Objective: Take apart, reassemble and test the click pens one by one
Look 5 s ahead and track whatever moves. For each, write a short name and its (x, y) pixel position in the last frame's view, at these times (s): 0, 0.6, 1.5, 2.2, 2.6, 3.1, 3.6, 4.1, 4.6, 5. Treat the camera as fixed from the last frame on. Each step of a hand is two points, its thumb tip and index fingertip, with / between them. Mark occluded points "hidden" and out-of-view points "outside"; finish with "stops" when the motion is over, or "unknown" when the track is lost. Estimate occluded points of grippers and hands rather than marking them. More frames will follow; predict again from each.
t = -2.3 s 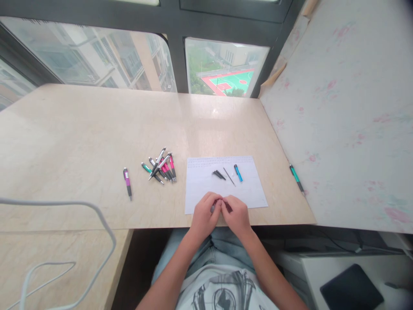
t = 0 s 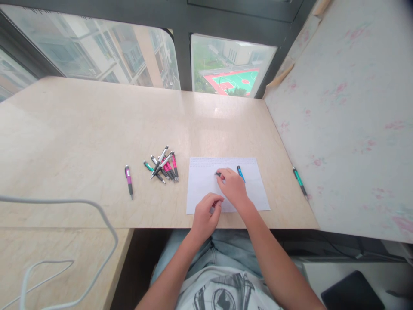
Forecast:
blue click pen barrel: (241, 173) (241, 173) (210, 196) (203, 192) (201, 190) (205, 192) stops
left hand: (220, 203)/(225, 203) (219, 203)/(224, 202) (214, 197)/(214, 195) (206, 194)/(208, 192) (202, 191)/(207, 192) (207, 193)/(210, 191) (207, 192)/(210, 193) (206, 192)/(210, 192) stops

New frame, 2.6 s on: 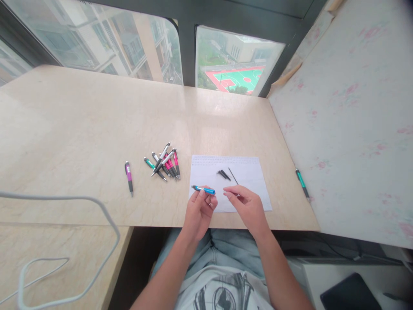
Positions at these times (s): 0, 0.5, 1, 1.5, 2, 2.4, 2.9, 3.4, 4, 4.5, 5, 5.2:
thin ink refill: (234, 177) (234, 177) (234, 177) (234, 177) (234, 177) (234, 177) (234, 177) (236, 179) (233, 197) (228, 199) (227, 193) (228, 194)
left hand: (204, 190)/(209, 191) (210, 193)/(213, 191) (210, 192)/(213, 193) (208, 192)/(212, 191) (208, 192)/(212, 190) (209, 192)/(211, 189) (211, 193)/(212, 191) (210, 193)/(211, 190) (212, 194)/(212, 191) (214, 196)/(214, 193) (209, 193)/(209, 191) (209, 192)/(210, 190)
right hand: (228, 194)/(223, 192) (223, 195)/(218, 194) (222, 195)/(218, 195) (226, 190)/(221, 189) (222, 175)/(218, 170) (235, 177)/(232, 172) (239, 186)/(239, 184) (245, 188)/(243, 190) (247, 201)/(243, 202) (236, 198)/(239, 210) (232, 179)/(230, 178) (232, 181)/(231, 178)

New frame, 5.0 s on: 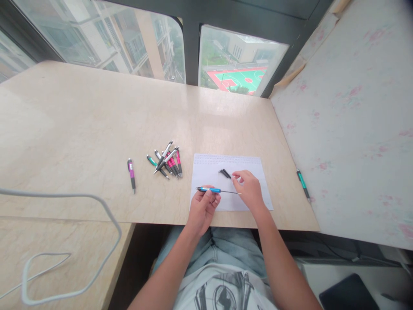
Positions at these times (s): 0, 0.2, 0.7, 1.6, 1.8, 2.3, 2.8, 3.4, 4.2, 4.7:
slim black pen tube: (226, 174) (226, 174) (226, 174) (226, 174) (226, 174) (226, 174) (234, 173) (253, 196) (241, 195) (232, 193)
right hand: (234, 178)/(232, 177) (233, 180)/(232, 177) (235, 178)/(233, 176) (254, 198)/(251, 197) (247, 197)/(243, 197) (238, 189)/(235, 182) (239, 178)/(237, 178) (262, 200)/(259, 197) (250, 199)/(247, 196) (241, 196)/(238, 195)

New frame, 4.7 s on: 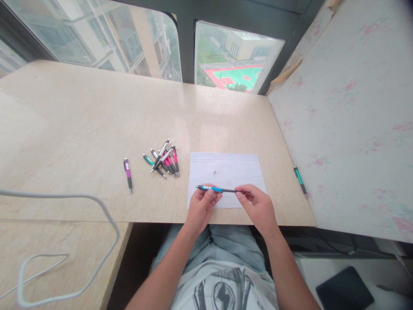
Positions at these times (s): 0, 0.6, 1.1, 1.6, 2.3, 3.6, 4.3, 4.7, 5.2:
black rubber pen grip: hidden hidden hidden hidden hidden (227, 179) (223, 187) (230, 185) (247, 193)
right hand: (238, 193)/(235, 192) (236, 192)/(234, 191) (235, 190)/(236, 203) (232, 192)/(231, 192) (233, 188)/(234, 204) (231, 181)/(229, 182) (243, 184)/(232, 191) (230, 189)/(227, 187) (247, 196)/(245, 193)

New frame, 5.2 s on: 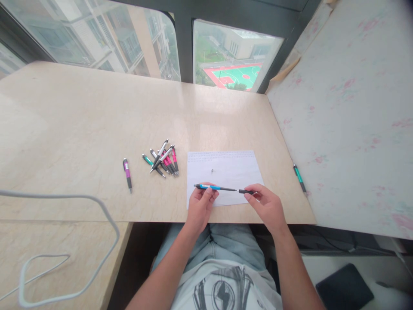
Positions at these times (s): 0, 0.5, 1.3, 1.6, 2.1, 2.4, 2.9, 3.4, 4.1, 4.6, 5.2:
black rubber pen grip: (246, 191) (246, 190) (250, 190) (246, 191) (249, 188) (244, 190) (228, 191) stops
silver pen tip cone: (212, 171) (212, 171) (212, 171) (212, 171) (212, 171) (212, 171) (212, 171) (212, 171) (241, 191) (237, 190) (236, 190)
right hand: (246, 195)/(244, 191) (247, 192)/(245, 190) (246, 190)/(243, 192) (240, 191)/(238, 193) (246, 189)/(242, 188) (240, 192)/(238, 189) (226, 195)/(223, 189) (216, 173)/(211, 171) (243, 194)/(241, 191) (239, 193)/(236, 191) (237, 191)/(235, 191)

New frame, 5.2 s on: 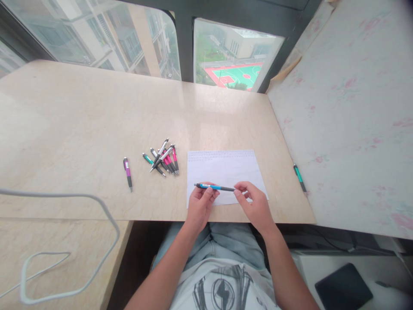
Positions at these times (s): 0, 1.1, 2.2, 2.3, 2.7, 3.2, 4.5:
blue click pen barrel: (209, 187) (210, 187) (226, 193) (227, 193) (227, 189) (250, 167) (253, 167)
black rubber pen grip: (227, 189) (228, 191) (230, 217) (229, 216) (227, 210) (236, 179) (239, 177)
silver pen tip cone: (236, 189) (236, 193) (232, 226) (231, 225) (227, 219) (229, 186) (232, 182)
left hand: (212, 188)/(212, 185) (212, 188)/(212, 185) (228, 199)/(223, 196) (229, 199)/(224, 197) (225, 196)/(227, 199) (213, 194)/(217, 191) (216, 196)/(218, 189)
right hand: (237, 190)/(235, 190) (237, 191)/(239, 203) (229, 207)/(224, 185) (229, 206)/(225, 182) (228, 202)/(228, 176) (245, 174)/(259, 160) (247, 173)/(263, 161)

